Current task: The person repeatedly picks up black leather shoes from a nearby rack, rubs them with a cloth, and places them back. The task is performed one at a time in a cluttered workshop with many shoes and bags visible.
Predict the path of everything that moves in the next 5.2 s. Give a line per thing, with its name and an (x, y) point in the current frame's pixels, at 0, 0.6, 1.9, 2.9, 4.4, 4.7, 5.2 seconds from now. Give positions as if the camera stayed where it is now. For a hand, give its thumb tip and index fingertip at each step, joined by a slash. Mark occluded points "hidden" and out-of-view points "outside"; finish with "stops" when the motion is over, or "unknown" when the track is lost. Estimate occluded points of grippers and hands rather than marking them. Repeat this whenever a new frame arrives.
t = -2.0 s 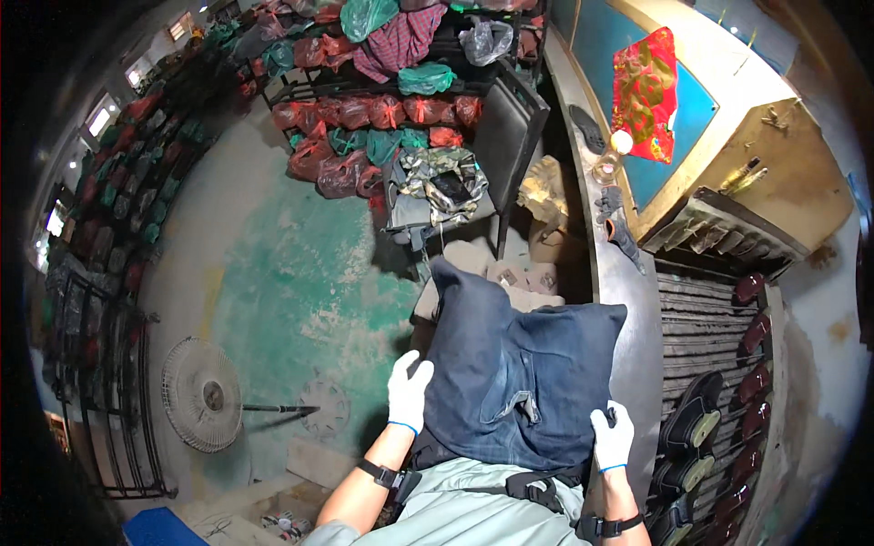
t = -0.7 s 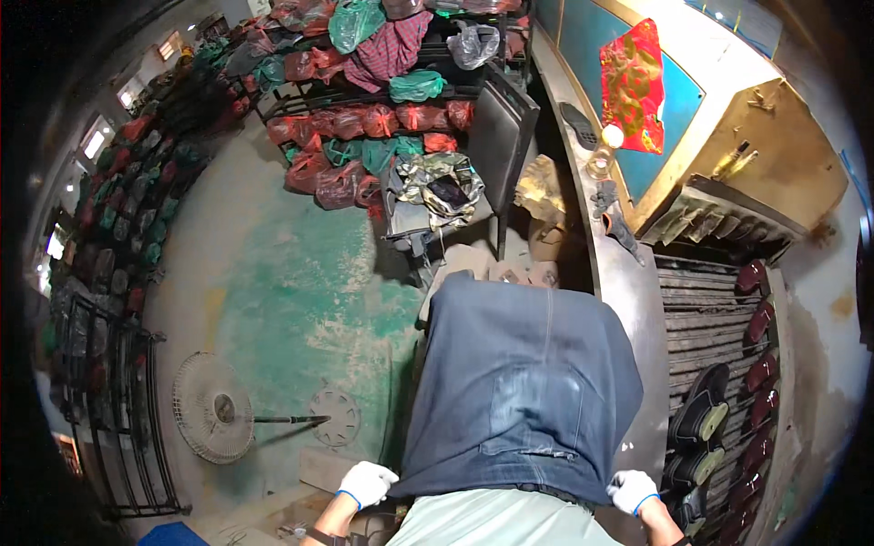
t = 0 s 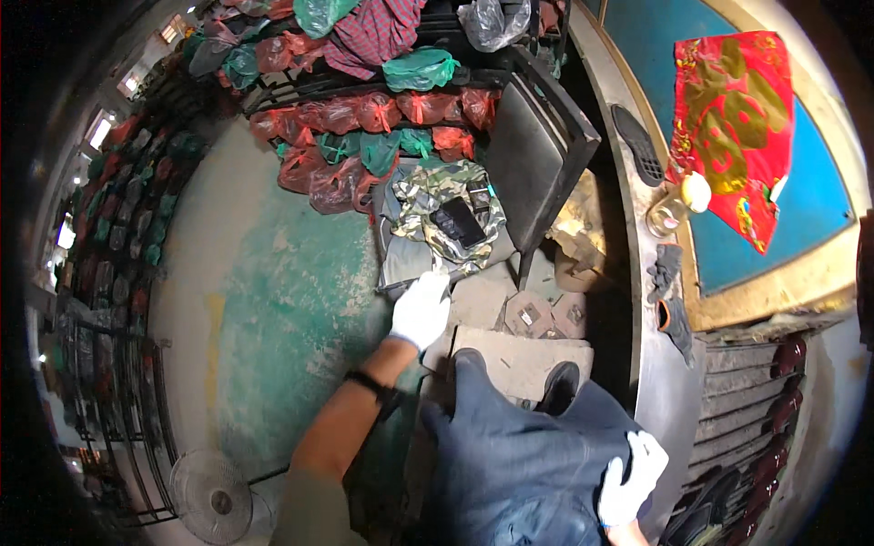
dark blue denim cloth: (526, 471) (579, 438) (565, 476) (528, 451) (529, 469) stops
small black plastic holder: hidden (438, 224) (663, 359) (669, 353) stops
left hand: (445, 299)/(444, 280) (441, 232)/(445, 220) (646, 361)/(670, 342) (424, 490)/(420, 477) (458, 532)/(460, 517) (512, 510)/(522, 496) (521, 506)/(533, 492)
right hand: (619, 466)/(637, 440) (623, 462)/(635, 437) (626, 459)/(639, 444) (612, 479)/(640, 463) (664, 478)/(688, 462) (715, 356)/(740, 342) (706, 285)/(714, 274)

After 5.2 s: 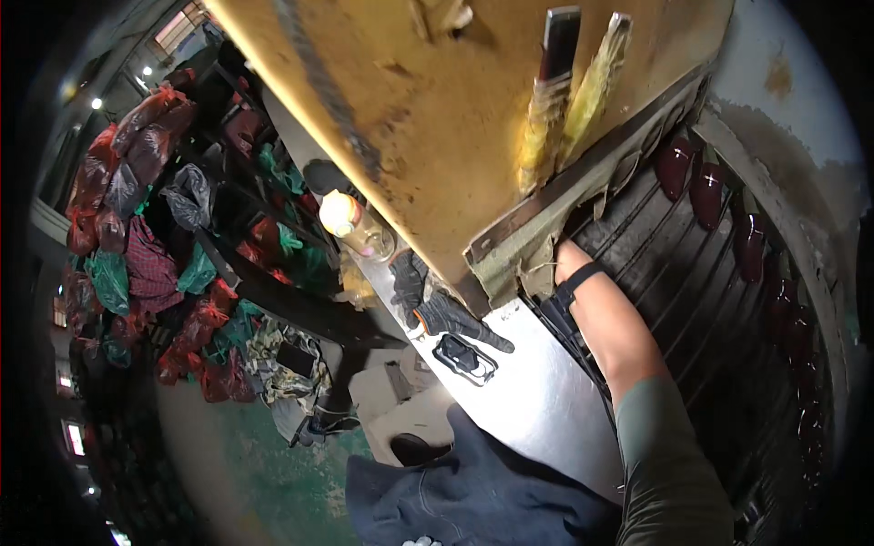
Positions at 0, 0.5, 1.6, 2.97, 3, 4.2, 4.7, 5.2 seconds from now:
black rubber sole: hidden (592, 333) (418, 504) outside outside outside outside outside
black leather shoe: hidden hidden hidden (501, 525) (502, 527) (520, 509) (490, 525) (490, 525)
left hand: outside/(437, 545) (468, 542)/(458, 514) (418, 541)/(420, 491) outside outside outside outside outside
right hand: (511, 216)/(514, 195) (601, 343)/(607, 322) (565, 187)/(568, 184) outside outside outside/(465, 535) outside outside

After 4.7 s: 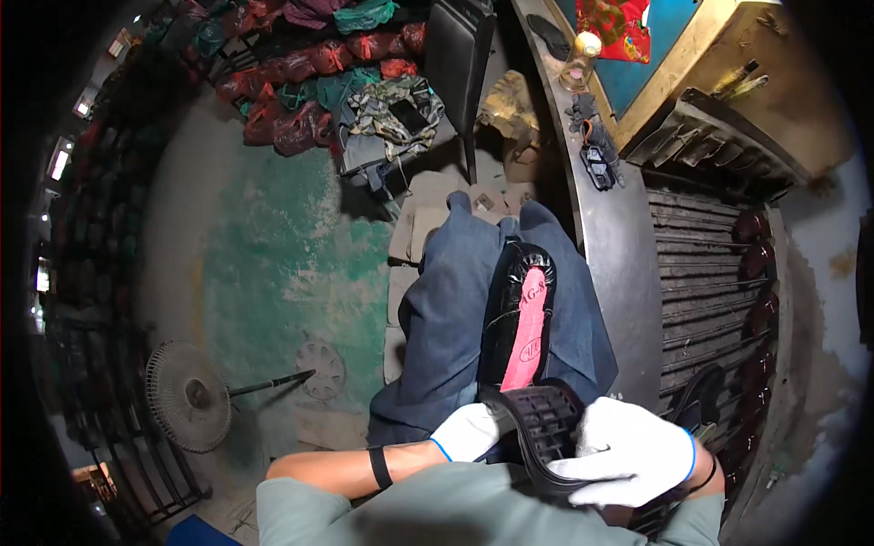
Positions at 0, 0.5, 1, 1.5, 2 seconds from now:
black rubber sole: (544, 430) (538, 359) (527, 314) (519, 396) (497, 347)
black leather shoe: (522, 321) (522, 321) (519, 321) (514, 321) (530, 366)
left hand: (496, 431)/(518, 412) (513, 375)/(525, 325) (517, 319)/(492, 280) (556, 418)/(498, 318) (517, 458)/(542, 403)
right hand: (571, 476)/(561, 448) (557, 397)/(548, 345) (550, 332)/(561, 289) (549, 390)/(566, 348) (577, 384)/(538, 367)

